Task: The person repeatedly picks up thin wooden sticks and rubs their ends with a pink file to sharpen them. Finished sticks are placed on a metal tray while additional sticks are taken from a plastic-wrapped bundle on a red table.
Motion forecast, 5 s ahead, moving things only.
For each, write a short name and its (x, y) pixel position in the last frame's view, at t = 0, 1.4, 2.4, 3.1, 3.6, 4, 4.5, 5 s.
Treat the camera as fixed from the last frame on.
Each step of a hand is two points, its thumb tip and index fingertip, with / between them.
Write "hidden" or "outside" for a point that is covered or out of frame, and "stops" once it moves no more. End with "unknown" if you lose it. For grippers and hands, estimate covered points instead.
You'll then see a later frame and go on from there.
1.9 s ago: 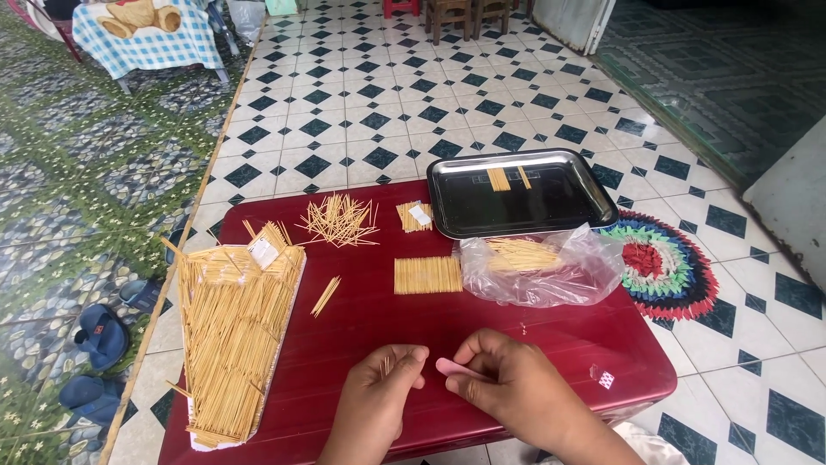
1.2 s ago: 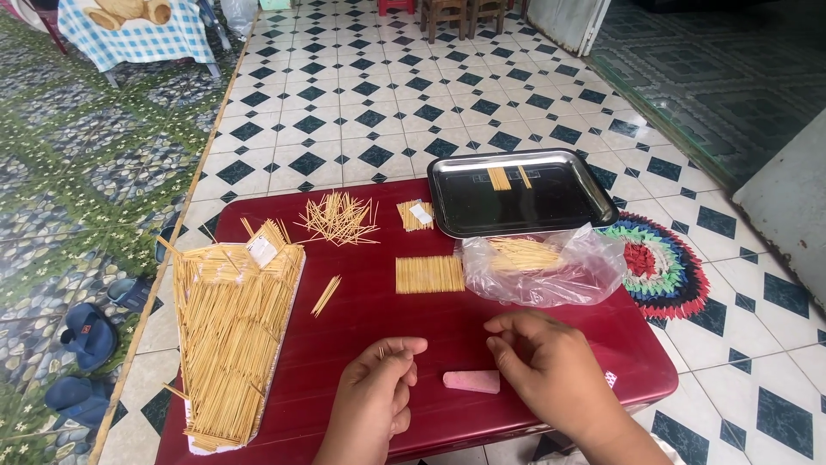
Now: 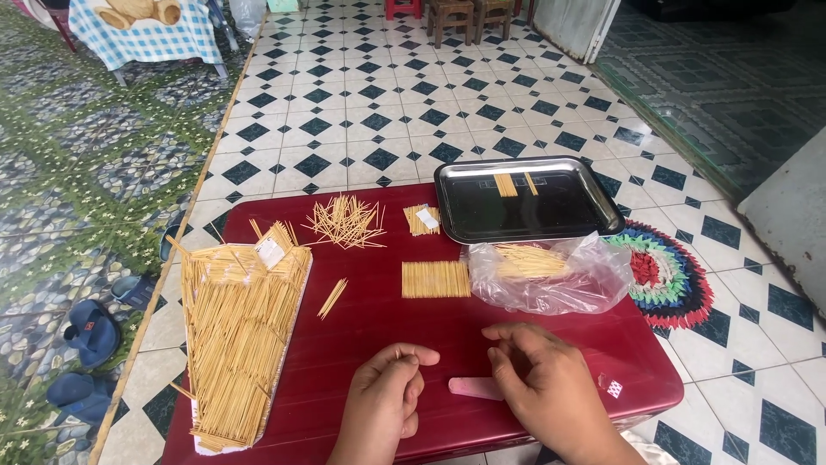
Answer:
left hand: (413, 361)/(437, 360) (406, 350)/(435, 365) (403, 356)/(434, 369) (403, 353)/(434, 368) (424, 346)/(452, 362) (438, 360)/(466, 371) stops
right hand: (494, 353)/(487, 336) (535, 160)/(546, 171) (523, 152)/(532, 165) (523, 152)/(531, 165) (411, 173)/(421, 201) (368, 235)/(371, 257) (358, 238)/(364, 257) (359, 238)/(368, 252)

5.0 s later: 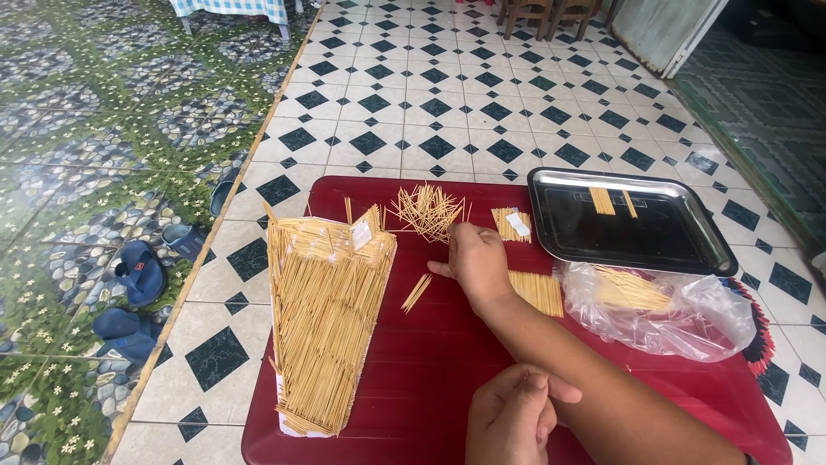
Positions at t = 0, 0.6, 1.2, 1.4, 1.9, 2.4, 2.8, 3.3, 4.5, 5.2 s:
thin wooden stick: hidden (517, 394) (525, 388) (533, 390) (540, 383) (547, 383) (535, 393) (546, 411) (546, 410) (534, 366)
left hand: (541, 378)/(573, 397) (525, 373)/(547, 369) (522, 371)/(530, 361) (530, 379)/(543, 367) (540, 387)/(543, 379) (555, 404)/(554, 377) (545, 390)/(546, 397) (556, 409)/(559, 413) (547, 410)/(551, 418) (539, 376)/(538, 385)
right hand: (457, 235)/(468, 253) (620, 385)/(592, 382) (542, 421)/(547, 397) (538, 418)/(530, 413) (542, 407)/(547, 426) (548, 404)/(550, 421) (537, 432)/(539, 413) (542, 461)/(542, 372) (541, 454)/(545, 377) (537, 398)/(537, 403)

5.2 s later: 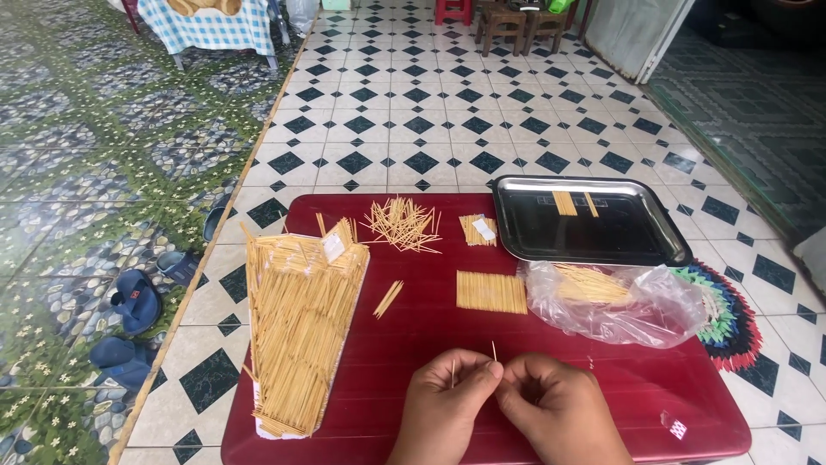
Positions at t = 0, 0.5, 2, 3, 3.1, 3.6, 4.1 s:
thin wooden stick: hidden hidden (492, 366) (494, 366) (495, 369) (517, 369) (499, 383)
thin wooden stick: hidden hidden hidden hidden (493, 367) (461, 363) (470, 375)
left hand: (498, 367)/(498, 375) (431, 359)/(458, 330) (505, 373)/(527, 347) (504, 371)/(524, 344) (508, 374)/(526, 346) (481, 370)/(493, 372) (503, 377)/(502, 389)
right hand: (500, 389)/(501, 393) (425, 224)/(435, 222) (503, 407)/(495, 410) (497, 411)/(500, 419) (498, 409)/(498, 417) (519, 397)/(514, 405) (502, 436)/(514, 350)

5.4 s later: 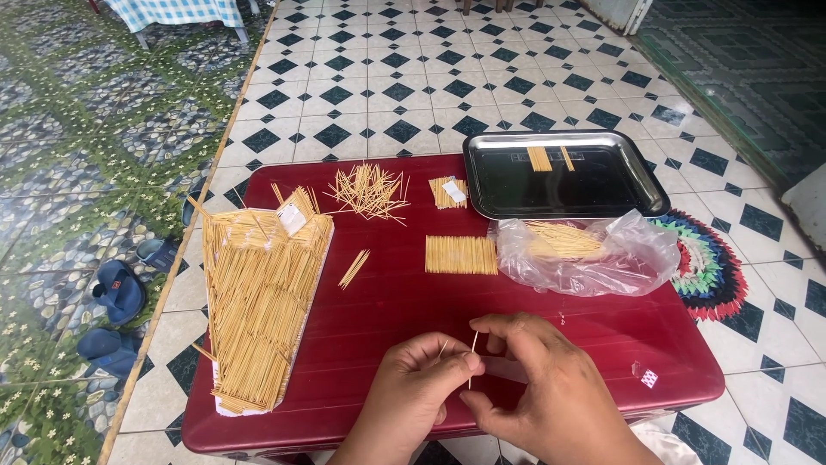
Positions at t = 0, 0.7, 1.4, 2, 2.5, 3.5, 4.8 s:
pink nail file: (505, 369) (505, 369) hidden hidden hidden (517, 327) (494, 353)
thin wooden stick: (472, 359) (473, 363) (464, 340) (463, 340) (464, 341) (475, 337) (446, 336)
left hand: (474, 357)/(476, 369) (477, 358)/(479, 369) (465, 340)/(471, 345) (468, 341)/(468, 349) (467, 341)/(471, 349) (467, 349)/(480, 352) (465, 344)/(450, 369)
right hand: (470, 401)/(474, 331) (466, 407)/(471, 333) (472, 369)/(462, 372) (472, 369)/(463, 375) (472, 369)/(471, 380) (508, 343)/(524, 325) (491, 369)/(482, 356)

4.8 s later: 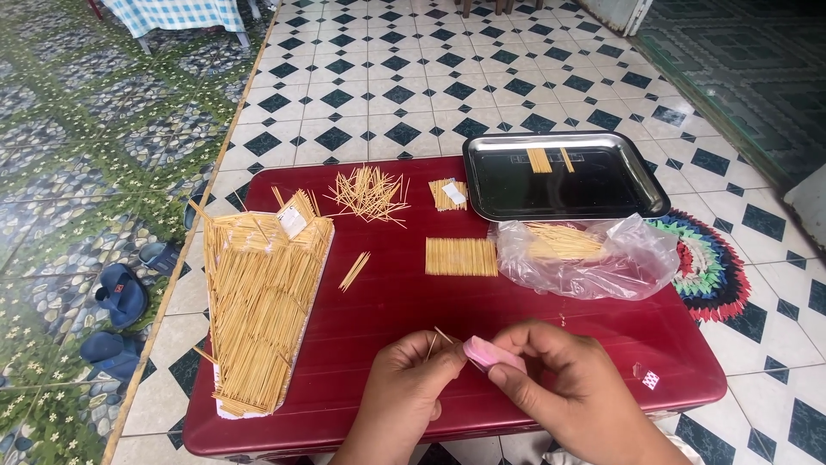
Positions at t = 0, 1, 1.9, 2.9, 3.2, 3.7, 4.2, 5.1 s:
pink nail file: (494, 355) (504, 351) (530, 331) (561, 320) (552, 333) hidden hidden hidden
thin wooden stick: (447, 338) (480, 343) (471, 336) hidden hidden hidden hidden hidden
thin wooden stick: (431, 347) (442, 353) (444, 347) (430, 323) (425, 316) (444, 331) (468, 364) (472, 373)
left hand: (466, 346)/(450, 371) (475, 358)/(483, 364) (461, 347)/(477, 354) (419, 234)/(434, 242) (427, 321)/(450, 316) (448, 340)/(456, 337) (471, 357)/(481, 356) (478, 370)/(479, 380)
right hand: (492, 372)/(482, 358) (497, 374)/(497, 351) (521, 342)/(533, 338) (555, 331)/(564, 331) (547, 344)/(552, 337) (502, 357)/(500, 325) (468, 416)/(473, 333) (473, 414)/(475, 346)

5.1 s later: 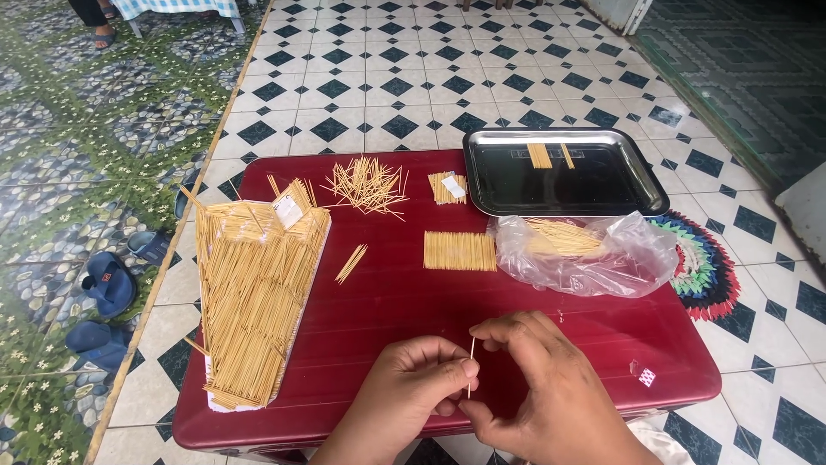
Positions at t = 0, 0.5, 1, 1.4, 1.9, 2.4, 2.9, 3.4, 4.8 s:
pink nail file: hidden hidden hidden (547, 347) (493, 357) (510, 340) (497, 353) (498, 367) (494, 362)
thin wooden stick: (470, 367) (471, 368) (469, 365) (455, 350) (464, 349) (460, 360) (458, 365) (451, 339) (472, 350)
left hand: (476, 364)/(477, 374) (478, 368)/(478, 375) (475, 361)/(477, 374) (461, 349)/(466, 350) (467, 358)/(470, 365) (466, 355)/(476, 364) (468, 356)/(478, 368) (462, 349)/(463, 359) (475, 372)/(466, 381)
right hand: (470, 408)/(474, 339) (467, 407)/(474, 340) (460, 413)/(470, 334) (533, 355)/(548, 343) (487, 378)/(483, 352) (501, 362)/(503, 335) (491, 374)/(492, 349) (490, 385)/(489, 368) (488, 381)/(486, 359)

